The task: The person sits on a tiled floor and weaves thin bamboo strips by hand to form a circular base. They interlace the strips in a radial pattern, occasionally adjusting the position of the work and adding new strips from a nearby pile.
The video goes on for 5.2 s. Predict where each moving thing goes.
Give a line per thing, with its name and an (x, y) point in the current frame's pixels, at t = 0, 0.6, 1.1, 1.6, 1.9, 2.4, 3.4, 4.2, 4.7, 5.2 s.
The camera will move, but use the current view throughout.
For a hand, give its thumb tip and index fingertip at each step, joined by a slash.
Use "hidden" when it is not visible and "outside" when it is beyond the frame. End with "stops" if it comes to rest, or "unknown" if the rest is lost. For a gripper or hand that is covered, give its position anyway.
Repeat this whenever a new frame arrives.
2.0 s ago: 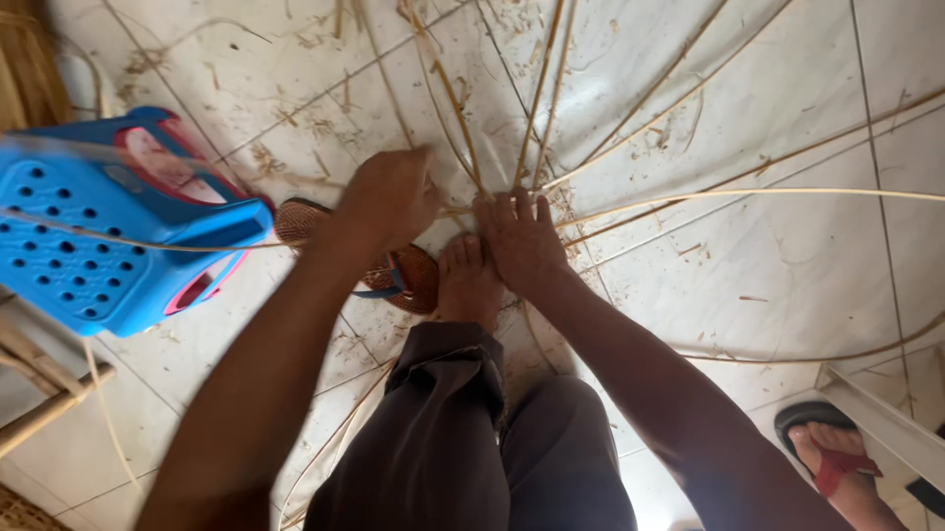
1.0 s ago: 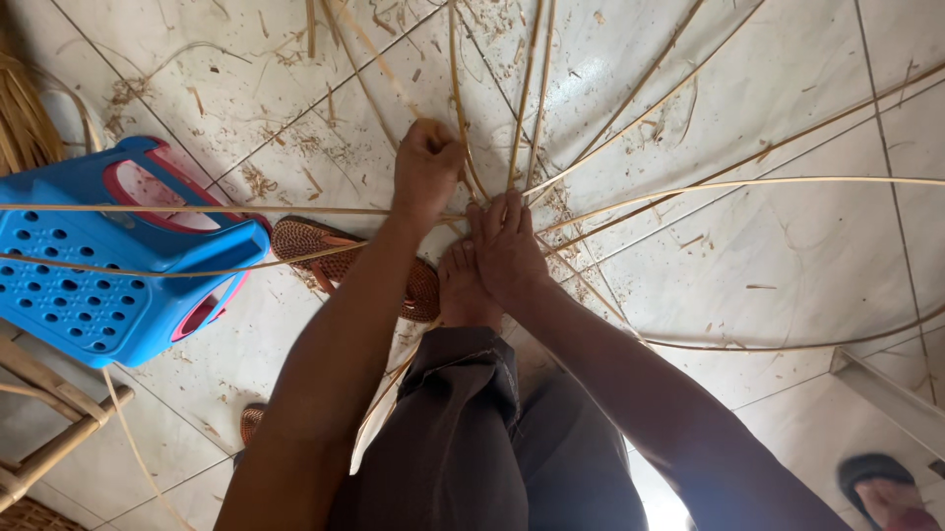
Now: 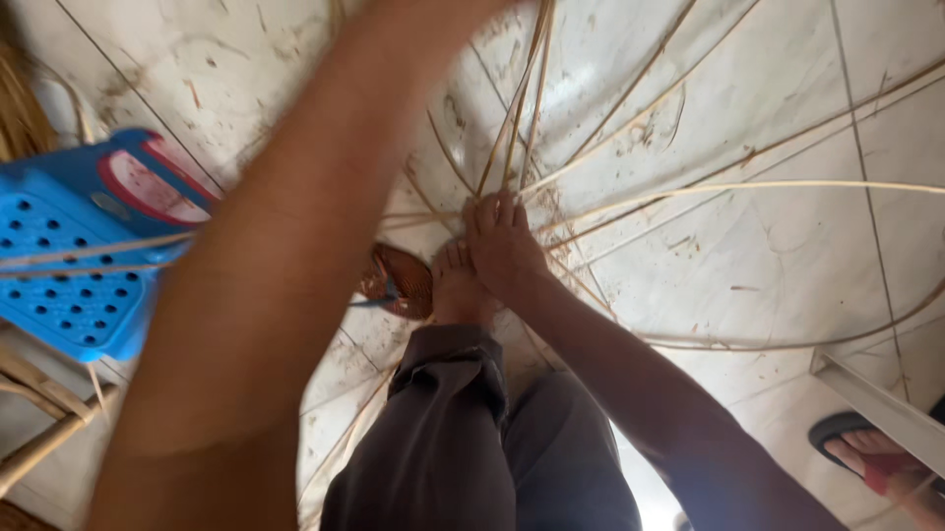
left hand: (576, 2)/(557, 39) (472, 164)/(476, 145) (438, 191)/(453, 165) (477, 254)/(464, 233) (487, 275)/(478, 242) (451, 225)/(455, 198) (464, 228)/(473, 206) (463, 230)/(463, 222) (457, 221)/(463, 219) (457, 232)/(461, 227)
right hand: (467, 242)/(471, 204) (467, 240)/(470, 203) (477, 243)/(468, 206) (468, 248)/(469, 208) (475, 246)/(471, 208) (488, 245)/(468, 205) (496, 209)/(470, 187) (488, 203)/(503, 201) (472, 213)/(470, 195) (467, 220)/(477, 194)

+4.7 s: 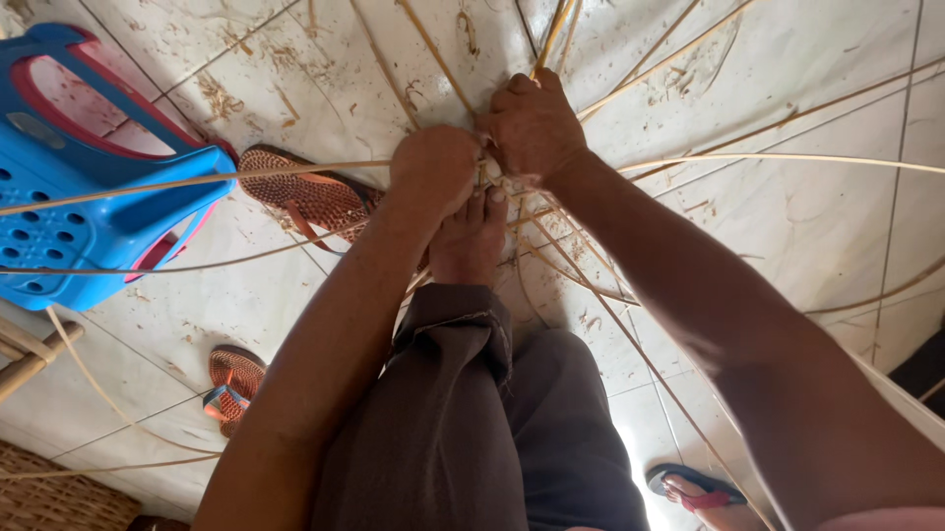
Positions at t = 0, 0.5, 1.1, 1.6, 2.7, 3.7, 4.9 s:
left hand: (465, 163)/(470, 160) (464, 176)/(468, 169) (471, 161)/(472, 159) (480, 160)/(495, 132) (473, 160)/(486, 129) (473, 157)/(489, 131) (468, 154)/(482, 115)
right hand: (482, 155)/(481, 133) (476, 163)/(488, 132) (523, 172)/(496, 135) (551, 146)/(511, 121) unknown

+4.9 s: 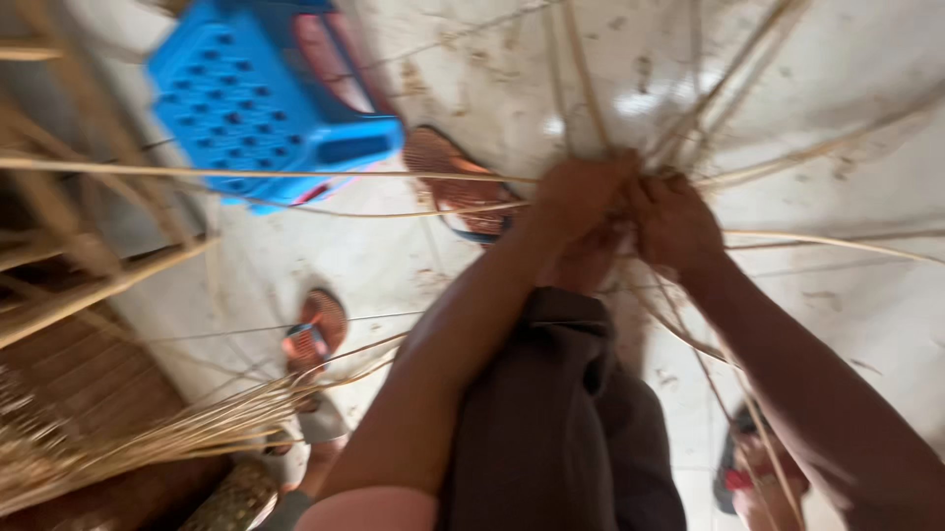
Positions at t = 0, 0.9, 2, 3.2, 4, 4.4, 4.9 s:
woven bamboo strip base: (628, 204) (622, 205) (617, 205) (628, 228) (640, 215) (648, 228) (649, 229)
orange flip-flop with blue strap: (465, 186) (465, 186) (465, 186) (382, 276) (406, 271) (413, 274) (413, 274)
left hand: (603, 181)/(626, 150) (510, 300)/(516, 283) (552, 224)/(564, 175) (480, 284)/(473, 203) (481, 283)/(480, 205) (567, 322)/(561, 287) (655, 384)/(653, 336)
right hand: (627, 222)/(616, 186) (621, 213)/(623, 172) (644, 237)/(630, 199) (649, 246)/(626, 189) (649, 236)/(639, 188) (652, 244)/(637, 187) (658, 240)/(639, 187)

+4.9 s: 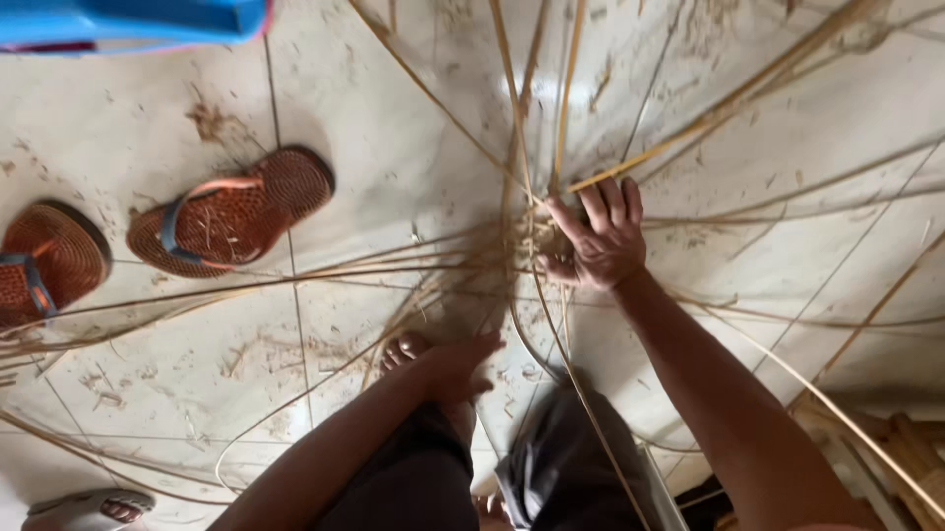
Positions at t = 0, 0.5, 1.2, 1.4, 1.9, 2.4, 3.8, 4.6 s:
woven bamboo strip base: (540, 236) (555, 241) (526, 235) (522, 240) (533, 243) (511, 268) (493, 284) (485, 279)
left hand: (494, 380)/(502, 331) (486, 362)/(484, 342) (459, 347)/(452, 336) (441, 336)/(432, 322) (392, 367)/(386, 361) (459, 297)/(456, 258) (453, 264)/(454, 244) (462, 260)/(470, 244)
right hand: (544, 249)/(546, 191) (547, 250)/(553, 191) (537, 250)/(531, 192) (527, 255)/(528, 192) (531, 255)/(533, 193) (522, 276)/(522, 213) (523, 279)/(508, 256) (508, 284)/(511, 260)

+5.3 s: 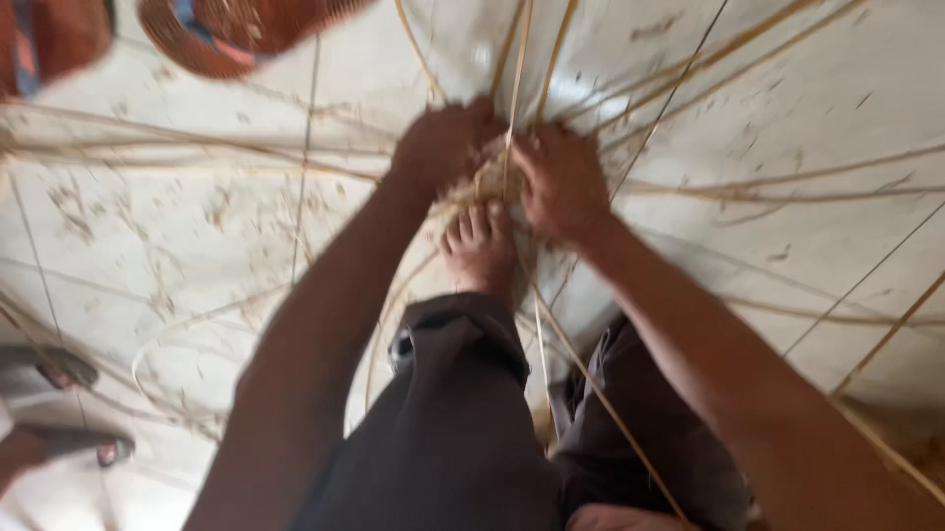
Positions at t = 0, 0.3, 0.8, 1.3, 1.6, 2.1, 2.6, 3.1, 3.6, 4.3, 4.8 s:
left hand: (488, 161)/(498, 138) (463, 168)/(476, 134) (419, 164)/(423, 145) (445, 193)/(445, 177) (499, 225)/(491, 207) (435, 190)/(426, 132) (448, 173)/(485, 132) (464, 165)/(481, 142) (463, 167)/(483, 153) stops
right hand: (529, 182)/(517, 146) (524, 196)/(515, 148) (505, 196)/(480, 166) (510, 200)/(480, 169) (512, 202)/(483, 169) (510, 208)/(485, 177) (503, 188)/(497, 150) (510, 181)/(503, 145) (503, 149)/(503, 142) (527, 197)/(529, 160) (493, 152)/(502, 113)

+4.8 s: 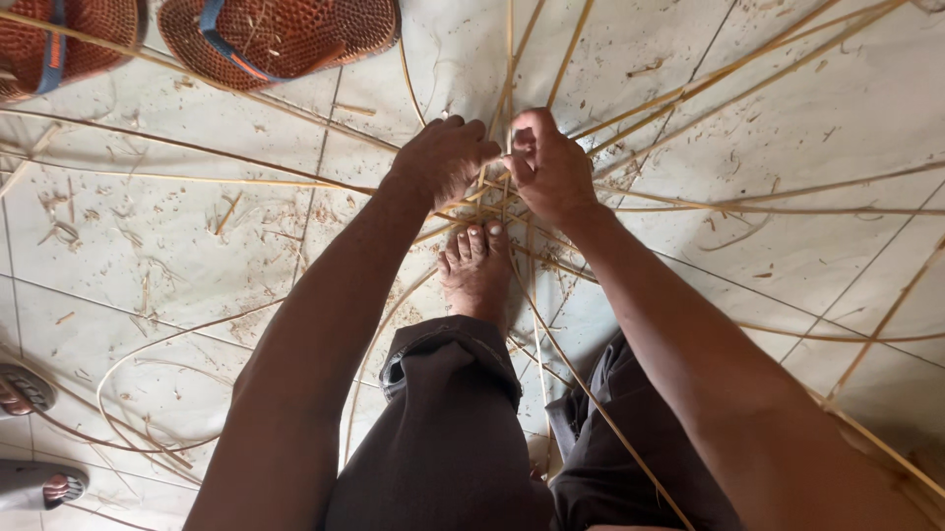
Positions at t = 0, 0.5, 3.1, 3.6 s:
woven bamboo strip base: (499, 196) (514, 200) (544, 208) (544, 208)
left hand: (473, 178)/(488, 163) (396, 71)/(389, 79) unknown
right hand: (505, 160)/(515, 124) (511, 143)/(521, 137) (563, 123)/(569, 90) unknown

